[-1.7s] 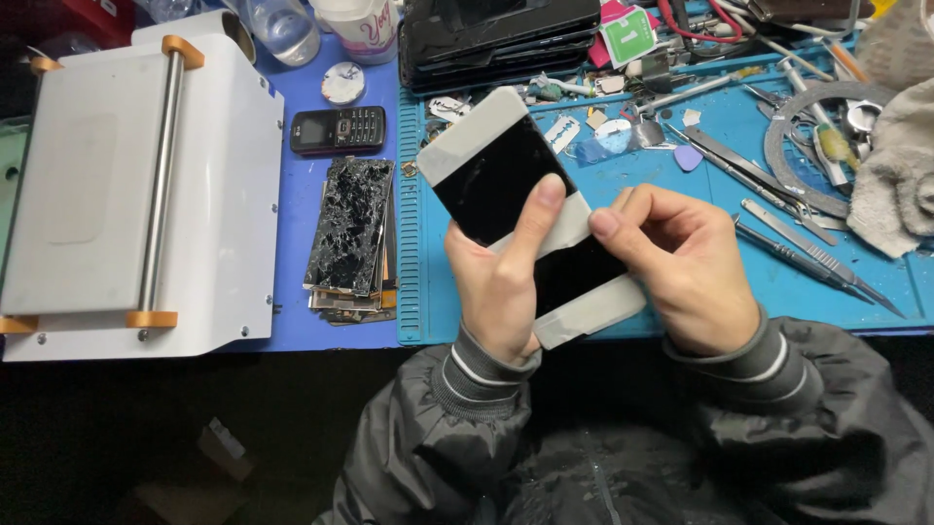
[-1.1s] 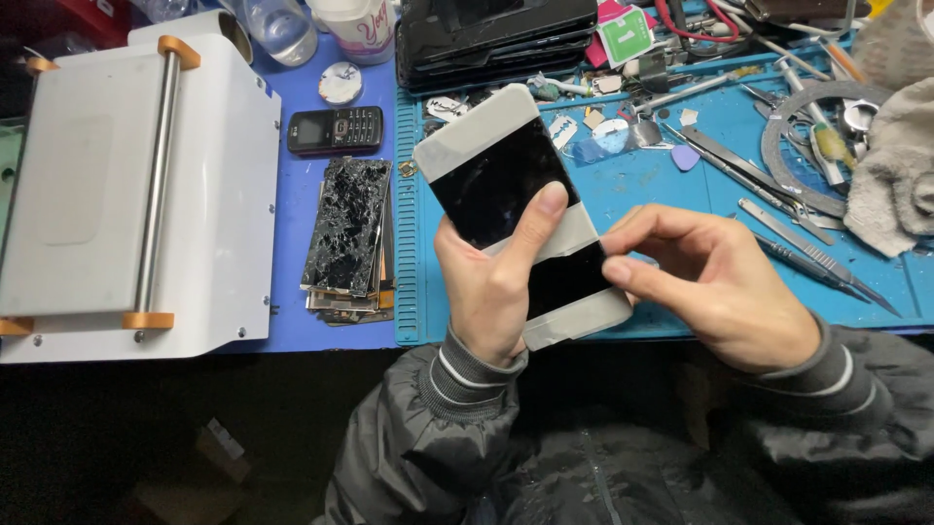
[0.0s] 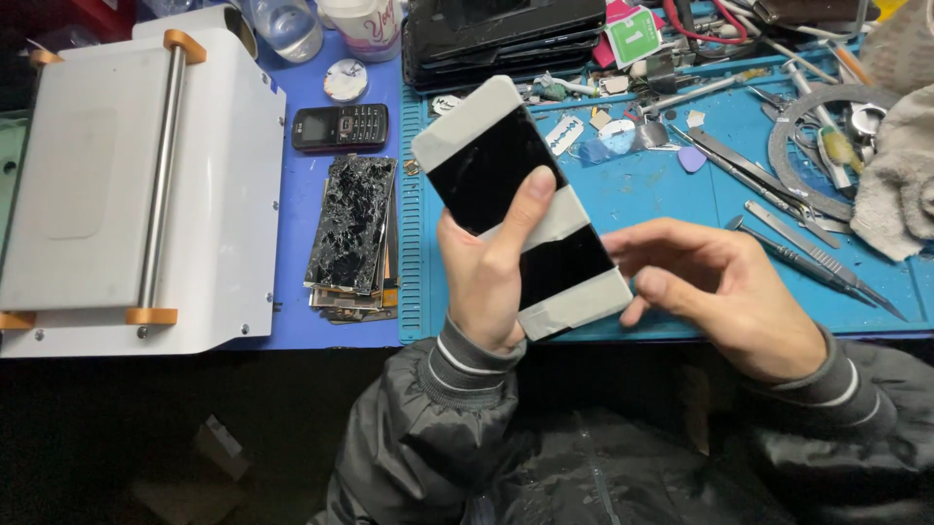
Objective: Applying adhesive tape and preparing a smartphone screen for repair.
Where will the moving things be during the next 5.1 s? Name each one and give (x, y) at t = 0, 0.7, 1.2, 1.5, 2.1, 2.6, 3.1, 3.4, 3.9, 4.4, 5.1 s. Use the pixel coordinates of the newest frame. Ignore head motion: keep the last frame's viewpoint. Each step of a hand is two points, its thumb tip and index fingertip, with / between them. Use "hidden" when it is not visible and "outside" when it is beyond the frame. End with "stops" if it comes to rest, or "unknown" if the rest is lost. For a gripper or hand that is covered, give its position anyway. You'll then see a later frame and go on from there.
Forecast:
black smartphone with three white tape strips: (522, 209) (550, 238) (596, 294) (552, 266) (560, 268) (563, 274) (562, 280) (605, 301) (581, 281) (549, 266) (595, 293)
left hand: (537, 185)/(535, 179) (522, 169)/(515, 143) (577, 213)/(562, 230) (518, 174)/(523, 194) (532, 175)/(529, 200) (538, 180)/(533, 205) (538, 183)/(534, 208) (611, 202)/(591, 231) (548, 189)/(543, 212) (513, 175)/(506, 207) (581, 198)/(560, 238)
right hand: (638, 289)/(605, 248) (608, 250)/(600, 230) (623, 214)/(627, 260) (609, 254)/(597, 248) (599, 256)/(584, 214) (608, 257)/(591, 225) (614, 272)/(595, 230) (623, 185)/(620, 239) (604, 220)/(618, 247) (597, 258)/(586, 242) (594, 182)/(622, 252)

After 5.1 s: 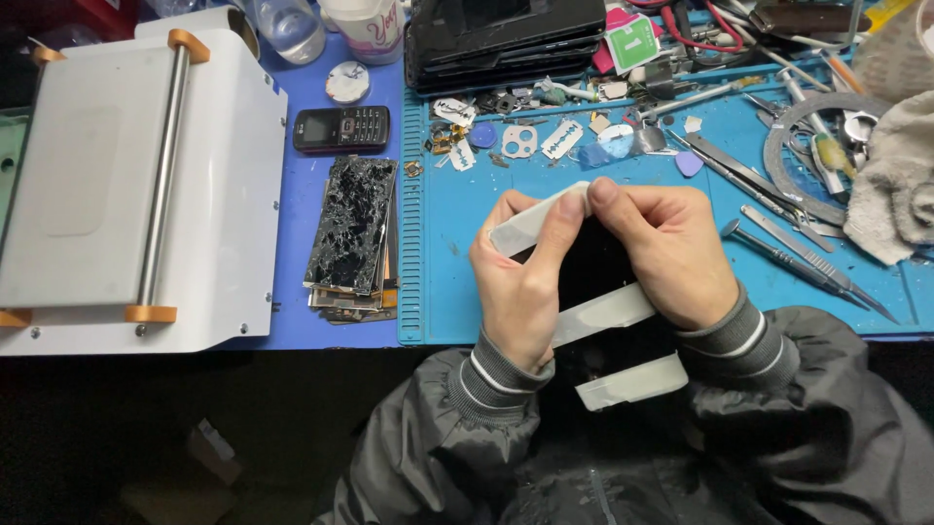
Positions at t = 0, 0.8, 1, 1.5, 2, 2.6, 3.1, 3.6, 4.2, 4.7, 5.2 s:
black smartphone with three white tape strips: (595, 293) (555, 274) (593, 299) (571, 278) (553, 268) (593, 285) (591, 286) (597, 285) (566, 264) (569, 265) (552, 262)
left hand: (583, 198)/(561, 237) (522, 181)/(513, 213) (564, 203)/(554, 227) (538, 187)/(525, 217) (526, 172)/(518, 208) (568, 190)/(561, 210) (569, 174)/(557, 203) (569, 188)/(561, 208) (542, 177)/(532, 194) (538, 179)/(524, 201) (515, 177)/(505, 199)
right hand: (594, 183)/(621, 253) (602, 279)/(586, 242) (608, 214)/(631, 260) (600, 231)/(609, 247) (596, 245)/(585, 242) (624, 228)/(621, 240) (611, 194)/(624, 247) (625, 203)/(635, 246) (627, 252)/(623, 244) (615, 237)/(617, 242) (614, 262)/(597, 238)

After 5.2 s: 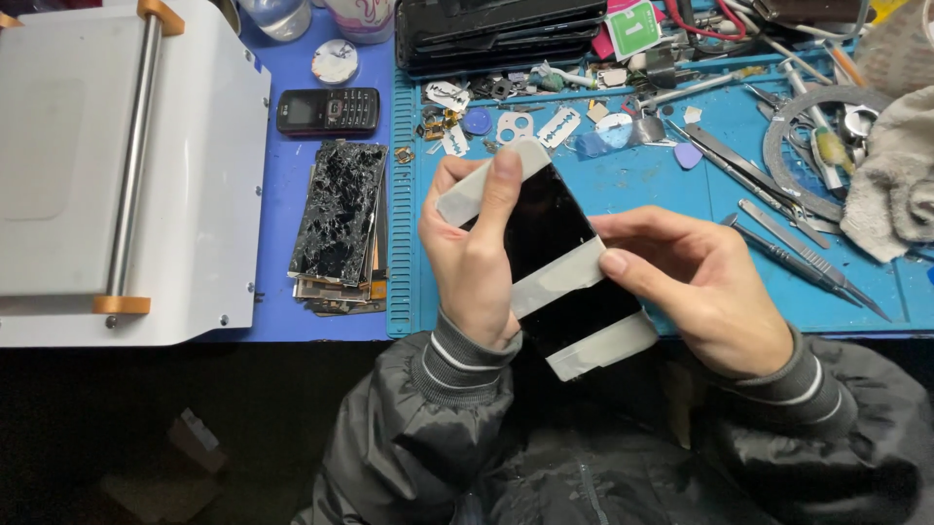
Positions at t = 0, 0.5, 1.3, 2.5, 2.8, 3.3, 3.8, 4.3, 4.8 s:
black smartphone with three white tape strips: (549, 260) (584, 282) (585, 281) (572, 282) (603, 295) (544, 259) (573, 314) (576, 363) (645, 340)
left hand: (513, 170)/(501, 193) (551, 189)/(540, 214) (561, 191)/(547, 212) (558, 194)/(544, 217) (582, 203)/(567, 225) (485, 167)/(495, 192) (538, 219)/(539, 237) (563, 268)/(555, 274) (462, 302)/(525, 273)
right hand: (612, 260)/(594, 235) (616, 226)/(623, 233) (621, 219)/(611, 220) (614, 258)/(603, 229) (612, 208)/(636, 236) (633, 241)/(614, 275) (608, 255)/(603, 211) (678, 229)/(648, 244) (678, 255)/(650, 276)

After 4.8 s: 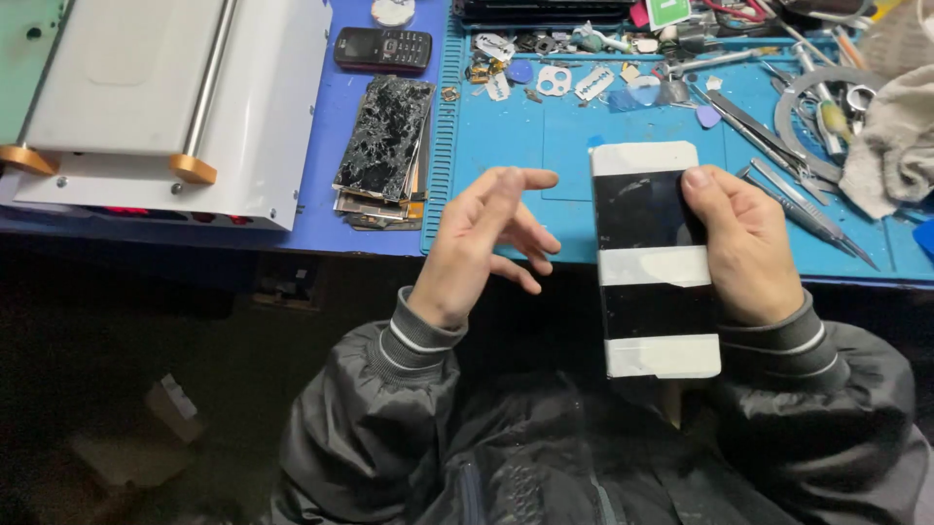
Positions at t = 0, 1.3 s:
black smartphone with three white tape strips: (654, 258) (634, 229)
left hand: (512, 176)/(559, 179) (592, 188)/(589, 211)
right hand: (692, 180)/(665, 199) (687, 163)/(669, 172)

